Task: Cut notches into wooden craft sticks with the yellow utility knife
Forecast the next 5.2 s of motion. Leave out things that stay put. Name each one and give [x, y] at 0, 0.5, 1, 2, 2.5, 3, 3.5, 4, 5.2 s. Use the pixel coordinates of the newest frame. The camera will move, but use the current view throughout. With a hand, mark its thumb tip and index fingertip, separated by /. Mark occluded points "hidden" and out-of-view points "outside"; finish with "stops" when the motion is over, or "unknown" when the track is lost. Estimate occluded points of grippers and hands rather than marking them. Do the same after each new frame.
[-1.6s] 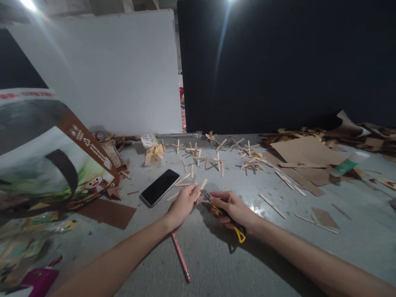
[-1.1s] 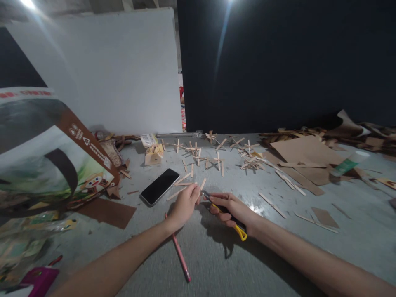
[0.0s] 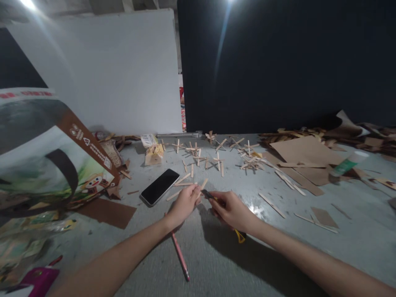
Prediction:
yellow and black utility knife: [224, 216] [214, 203] [213, 199] [215, 199] [218, 200] [220, 192] [224, 195] [225, 196] [221, 197]
wooden craft stick: [202, 188] [202, 189] [201, 186] [197, 185] [198, 184] [198, 190] [205, 196] [206, 197] [202, 191]
left hand: [203, 184]/[198, 198] [203, 184]/[198, 197] [198, 186]/[200, 189] [196, 183]/[196, 189] [196, 184]/[197, 186] [205, 189]/[202, 195] [202, 189]/[203, 191] [204, 192]/[203, 192] [206, 185]/[200, 195]
right hand: [207, 201]/[213, 210] [215, 206]/[205, 200] [212, 199]/[205, 190] [213, 200]/[207, 192] [211, 202]/[208, 191] [225, 194]/[213, 192] [222, 197]/[215, 198] [225, 199]/[217, 200] [212, 201]/[210, 197]

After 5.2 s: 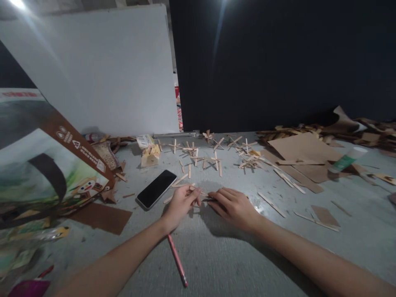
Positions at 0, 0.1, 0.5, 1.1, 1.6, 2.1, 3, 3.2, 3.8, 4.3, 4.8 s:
yellow and black utility knife: [220, 199] [220, 200] [218, 204] [220, 199] [223, 216] [224, 218] [224, 220] [224, 220] [224, 223] stops
left hand: [203, 187]/[197, 197] [204, 187]/[197, 198] [205, 189]/[201, 199] [205, 192]/[198, 191] [206, 200]/[204, 201] [206, 202]/[203, 204] [205, 201]/[204, 205] [206, 201]/[206, 202] [205, 203]/[210, 198] [205, 204]/[211, 198] [207, 199]/[208, 196]
right hand: [210, 203]/[208, 199] [209, 205]/[209, 202] [210, 207]/[207, 204] [213, 199]/[208, 200] [208, 200]/[212, 210] [208, 201]/[213, 212] [209, 202]/[210, 212] [209, 202]/[210, 212] [214, 210]/[208, 213] [214, 211]/[207, 213] [206, 202]/[208, 212]

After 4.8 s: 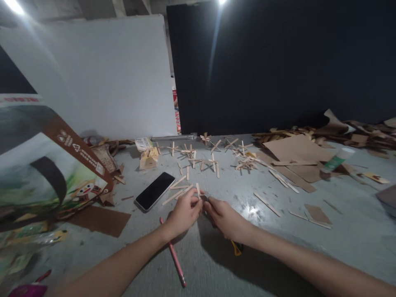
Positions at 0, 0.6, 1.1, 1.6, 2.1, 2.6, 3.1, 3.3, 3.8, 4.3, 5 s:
yellow and black utility knife: [222, 223] [222, 222] [223, 226] [224, 227] [227, 224] [230, 222] [234, 217] [232, 220] [228, 221] [227, 221] [221, 200]
right hand: [204, 202]/[206, 212] [204, 202]/[207, 212] [208, 208]/[208, 215] [206, 209]/[206, 215] [205, 203]/[210, 213] [202, 200]/[211, 209] [205, 199]/[212, 208] [204, 200]/[211, 209] [202, 198]/[209, 207] [207, 198]/[210, 206] [206, 202]/[209, 197]

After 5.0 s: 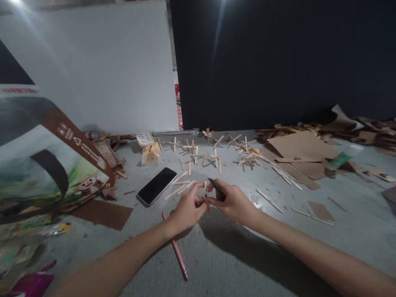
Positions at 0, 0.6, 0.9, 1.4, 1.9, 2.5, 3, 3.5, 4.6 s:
yellow and black utility knife: [223, 196] [221, 200] [219, 204] [216, 206] [215, 209] [223, 211] [224, 212] [223, 214] [225, 216]
right hand: [208, 198]/[211, 193] [210, 197]/[210, 199] [210, 200]/[209, 200] [211, 204]/[207, 199] [211, 210]/[205, 204] [207, 195]/[212, 203] [208, 198]/[210, 205] [209, 200]/[209, 206] [212, 203]/[208, 205]

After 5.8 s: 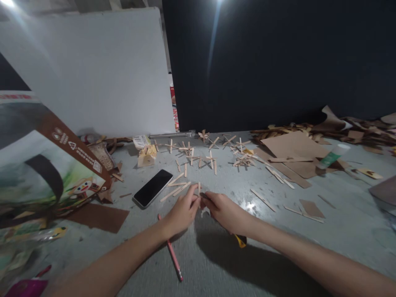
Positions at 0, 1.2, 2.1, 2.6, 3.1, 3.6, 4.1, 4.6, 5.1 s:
left hand: [200, 198]/[203, 188] [196, 192]/[202, 189] [198, 191]/[197, 194] [197, 191]/[197, 195] [197, 191]/[197, 196] [196, 191]/[197, 196] [199, 190]/[197, 196] [196, 189]/[196, 193] [197, 189]/[197, 192]
right hand: [205, 201]/[205, 209] [198, 195]/[202, 202] stops

